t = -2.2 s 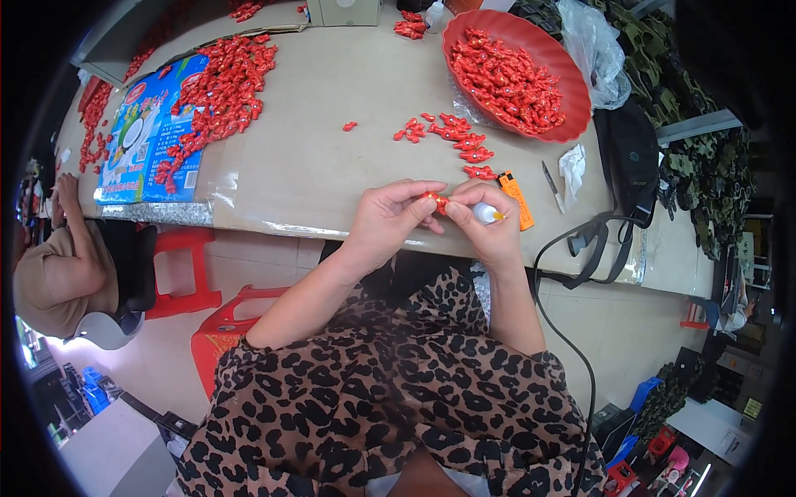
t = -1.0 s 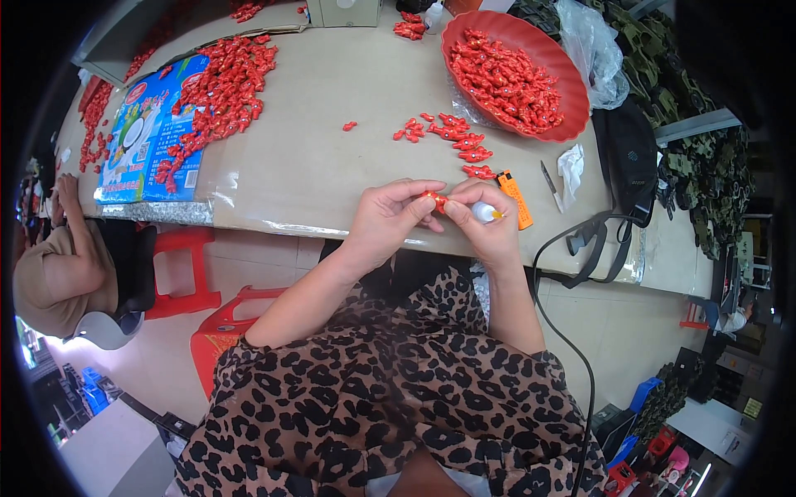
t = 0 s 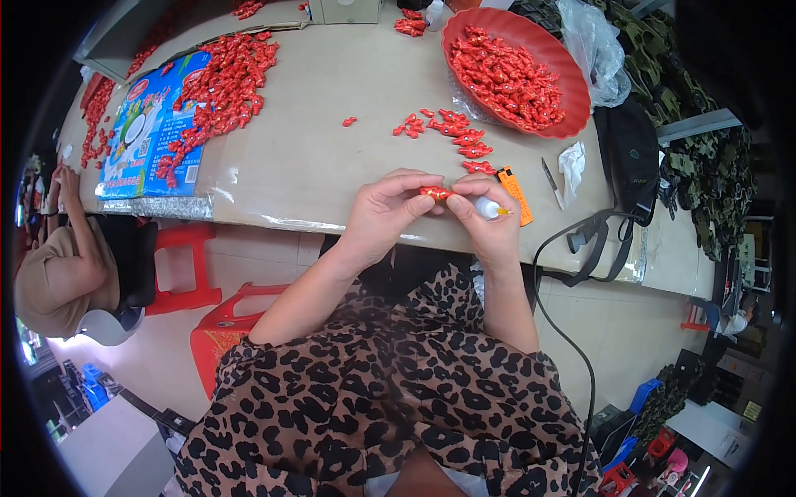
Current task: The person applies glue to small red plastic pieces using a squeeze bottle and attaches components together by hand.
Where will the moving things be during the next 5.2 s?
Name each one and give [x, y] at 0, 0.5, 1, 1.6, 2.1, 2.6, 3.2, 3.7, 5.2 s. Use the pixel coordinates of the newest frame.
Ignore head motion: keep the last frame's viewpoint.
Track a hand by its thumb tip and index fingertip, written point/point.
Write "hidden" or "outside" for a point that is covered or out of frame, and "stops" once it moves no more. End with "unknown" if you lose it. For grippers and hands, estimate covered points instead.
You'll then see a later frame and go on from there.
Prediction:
white glue squeeze bottle with yellow nozzle: [489, 209] [488, 214] [488, 212] [510, 211] [508, 209] [498, 194] [499, 193] [497, 193] [473, 195]
red plastic toy piece: [437, 194] [435, 195] [438, 199] [432, 173] [442, 97] hidden hidden hidden hidden
left hand: [432, 200]/[443, 180] [432, 207]/[442, 181] [431, 199]/[443, 183] [433, 178]/[438, 165] [445, 104]/[446, 93] [281, 8]/[280, 6] [310, 5]/[298, 3] [292, 7]/[290, 2] [416, 185]/[397, 166]
right hand: [451, 202]/[455, 194] [448, 209]/[454, 196] [451, 206]/[454, 201] [491, 197]/[496, 190] [490, 195]/[496, 190] [499, 201]/[504, 177] [496, 201]/[503, 180] [499, 198]/[503, 176] [463, 200]/[481, 185]

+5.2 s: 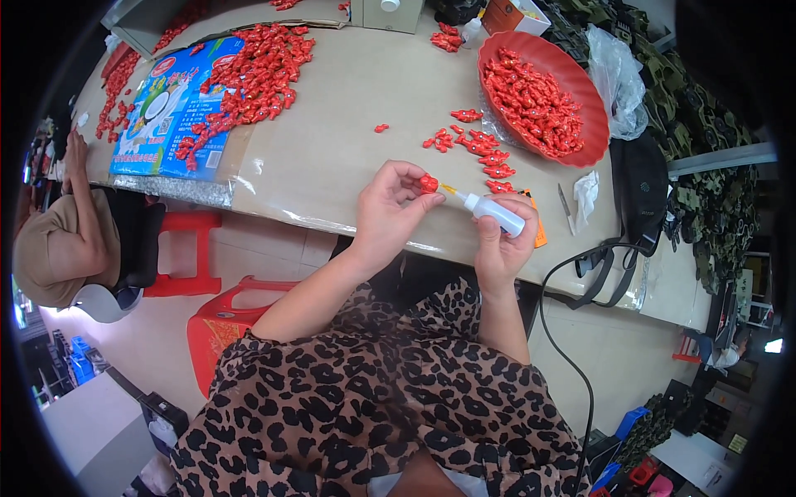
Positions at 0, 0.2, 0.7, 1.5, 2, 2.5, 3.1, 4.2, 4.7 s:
white glue squeeze bottle with yellow nozzle: [495, 214] [494, 214] [494, 214] [494, 213] [511, 200] [498, 207] stops
left hand: [440, 198]/[424, 177] [440, 199]/[424, 178] [441, 197]/[424, 178] [439, 196]/[422, 178] [420, 168]/[435, 184] [420, 165]/[438, 186] [420, 165]/[439, 186] [418, 170]/[440, 180] [421, 172]/[440, 179]
right hand: [485, 218]/[503, 204] [487, 217]/[504, 204] [484, 217]/[500, 205] [487, 216]/[501, 204] [529, 202]/[520, 190] [493, 210]/[504, 198] stops

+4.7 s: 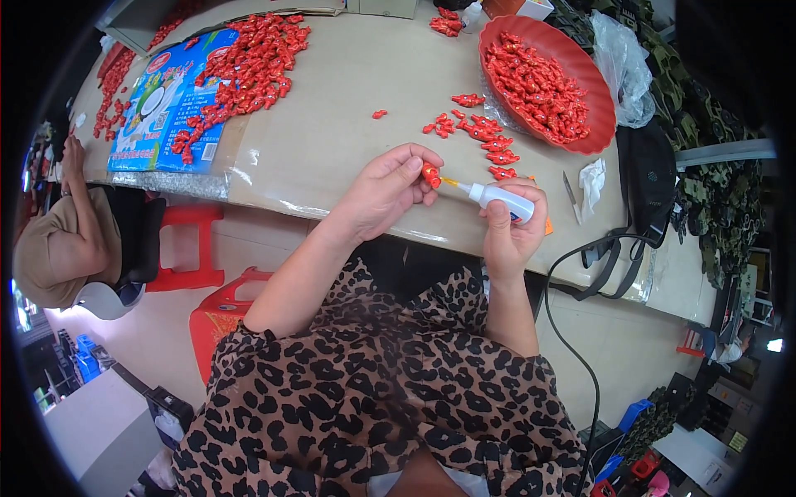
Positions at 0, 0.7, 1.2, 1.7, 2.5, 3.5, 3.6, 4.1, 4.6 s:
white glue squeeze bottle with yellow nozzle: [502, 200] [513, 198] [506, 198] [505, 198] [518, 187] [454, 127] [444, 115] [419, 105] [489, 178]
red plastic toy piece: [430, 175] [435, 172] [430, 168] [430, 168] [429, 164] [389, 164] [391, 167] [390, 167] [418, 173]
tiny red plastic component: [379, 114] [379, 114] [379, 114] [379, 114] [379, 114] [379, 114] [379, 114] [416, 137] [457, 167]
left hand: [420, 158]/[441, 165] [423, 163]/[436, 161] [424, 173]/[430, 155] [423, 173]/[429, 153] [418, 168]/[427, 152] [370, 167]/[382, 153] [371, 169]/[384, 155] [371, 168]/[385, 156] [400, 168]/[422, 159]
right hand: [495, 201]/[509, 191] [513, 198]/[519, 188] [508, 195]/[512, 187] [502, 197]/[513, 188] [529, 190]/[520, 170] [467, 120]/[455, 105] [433, 114]/[426, 100] [402, 117]/[407, 108] [472, 166]/[469, 161]

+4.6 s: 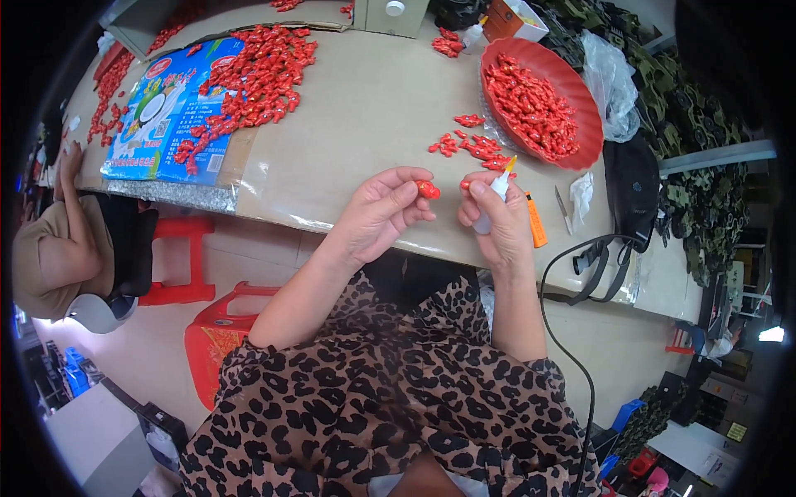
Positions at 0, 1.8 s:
white glue squeeze bottle with yellow nozzle: [494, 196] [499, 223]
red plastic toy piece: [428, 190] [458, 211]
left hand: [412, 185]/[431, 177] [447, 205]/[458, 198]
right hand: [479, 185]/[475, 180] [474, 211]/[475, 216]

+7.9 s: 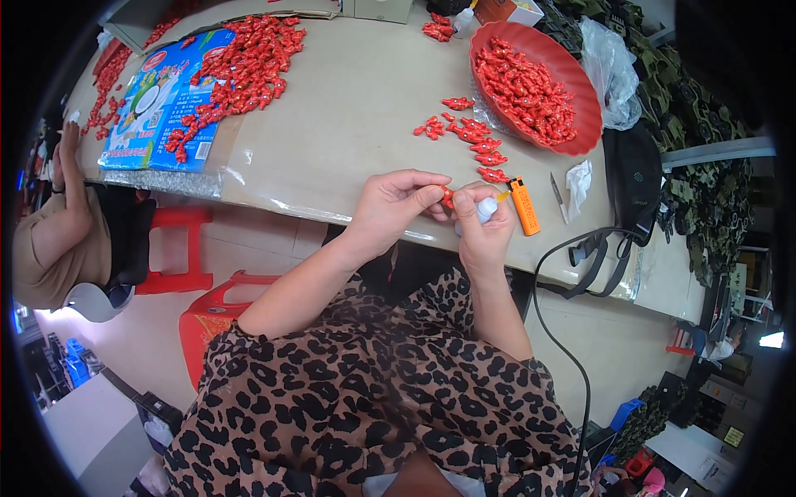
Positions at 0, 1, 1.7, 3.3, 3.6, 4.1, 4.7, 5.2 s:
white glue squeeze bottle with yellow nozzle: [484, 210] [483, 215] [481, 215] [488, 214] [484, 213] [480, 184] [498, 182] [486, 193]
red plastic toy piece: hidden hidden hidden hidden hidden [377, 114] [417, 168] [417, 172]
left hand: [438, 192]/[449, 183] [435, 199]/[445, 183] [437, 200]/[446, 184] outside outside [383, 125]/[387, 103] [425, 184]/[418, 157] [423, 186]/[416, 161]
right hand: [458, 197]/[463, 202] [461, 205]/[465, 197] [456, 204]/[458, 202] [505, 213]/[491, 190] [503, 210]/[492, 184] [488, 193]/[493, 171] [509, 183]/[505, 167] [485, 197]/[496, 183]

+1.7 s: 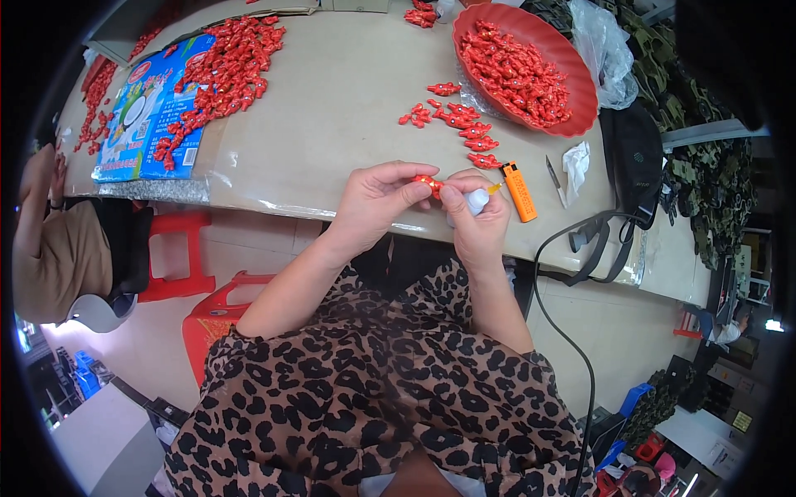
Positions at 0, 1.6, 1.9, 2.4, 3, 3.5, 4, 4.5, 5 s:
white glue squeeze bottle with yellow nozzle: [474, 203] [482, 201] [477, 200] [471, 171] [489, 167] [477, 179] stops
red plastic toy piece: hidden hidden hidden [358, 105] [405, 157] stops
left hand: [427, 189]/[436, 172] outside outside [364, 116]/[369, 93] [414, 173]/[405, 146] stops
right hand: [447, 192]/[448, 190] [499, 199]/[484, 175] [496, 196]/[484, 170] [480, 179]/[484, 156] [501, 168]/[496, 151] [476, 183]/[488, 168] stops

